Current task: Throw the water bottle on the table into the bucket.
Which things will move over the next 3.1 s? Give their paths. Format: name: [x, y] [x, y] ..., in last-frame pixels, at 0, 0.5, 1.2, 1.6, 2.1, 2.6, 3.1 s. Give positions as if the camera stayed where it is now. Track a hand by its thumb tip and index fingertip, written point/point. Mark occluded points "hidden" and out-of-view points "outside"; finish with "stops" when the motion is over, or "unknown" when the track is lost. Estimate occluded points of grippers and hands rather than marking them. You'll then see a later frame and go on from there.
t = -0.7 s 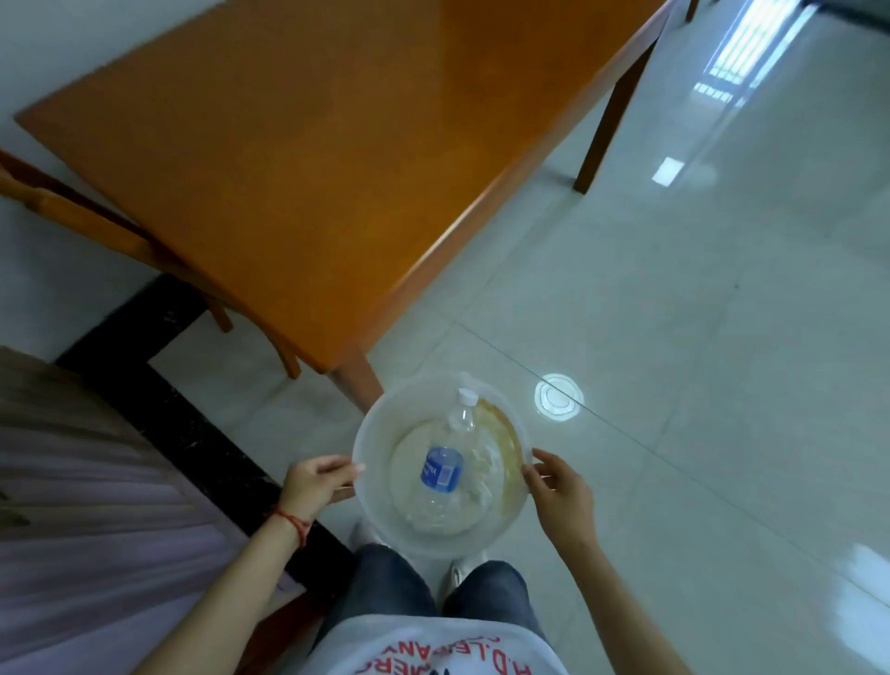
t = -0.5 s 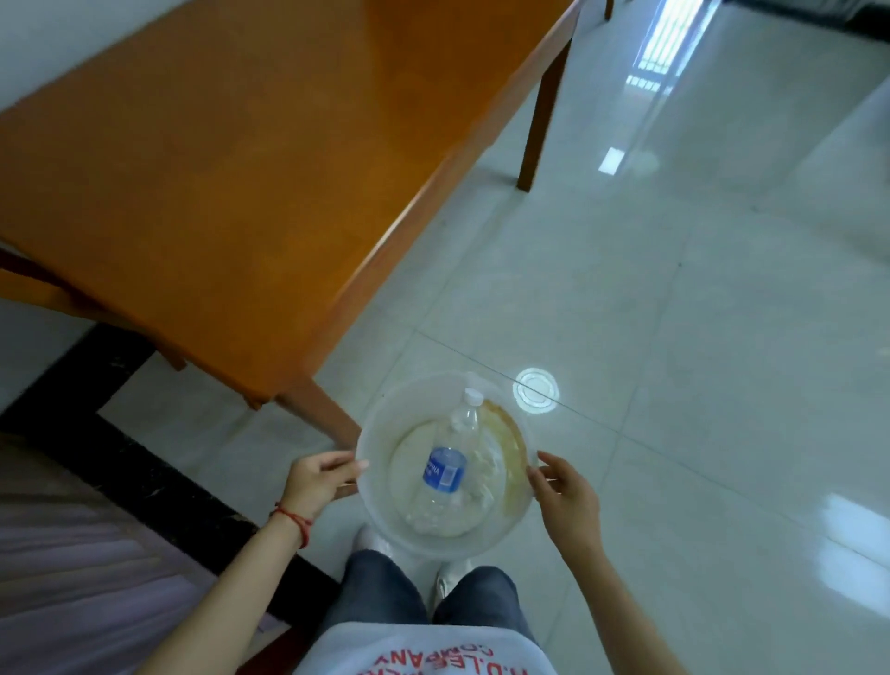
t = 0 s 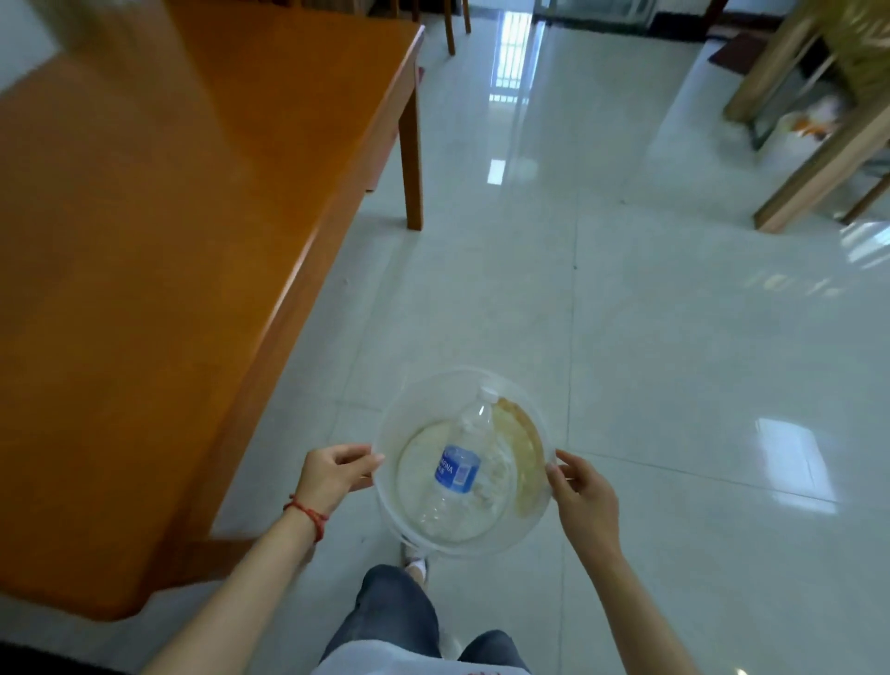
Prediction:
translucent plastic bucket: [463, 462] [486, 318] [535, 172] [509, 116] [489, 97] [474, 139] [456, 196]
left hand: [381, 460]/[370, 451] [416, 312]/[407, 308] [480, 171]/[471, 174] [462, 114]/[455, 121] [453, 97]/[445, 104] [442, 147]/[435, 153] [431, 202]/[425, 207]
right hand: [548, 464]/[550, 451] [557, 319]/[560, 317] [592, 165]/[593, 164] [557, 108]/[557, 110] [529, 87]/[530, 91] [507, 128]/[507, 130] [482, 188]/[483, 188]

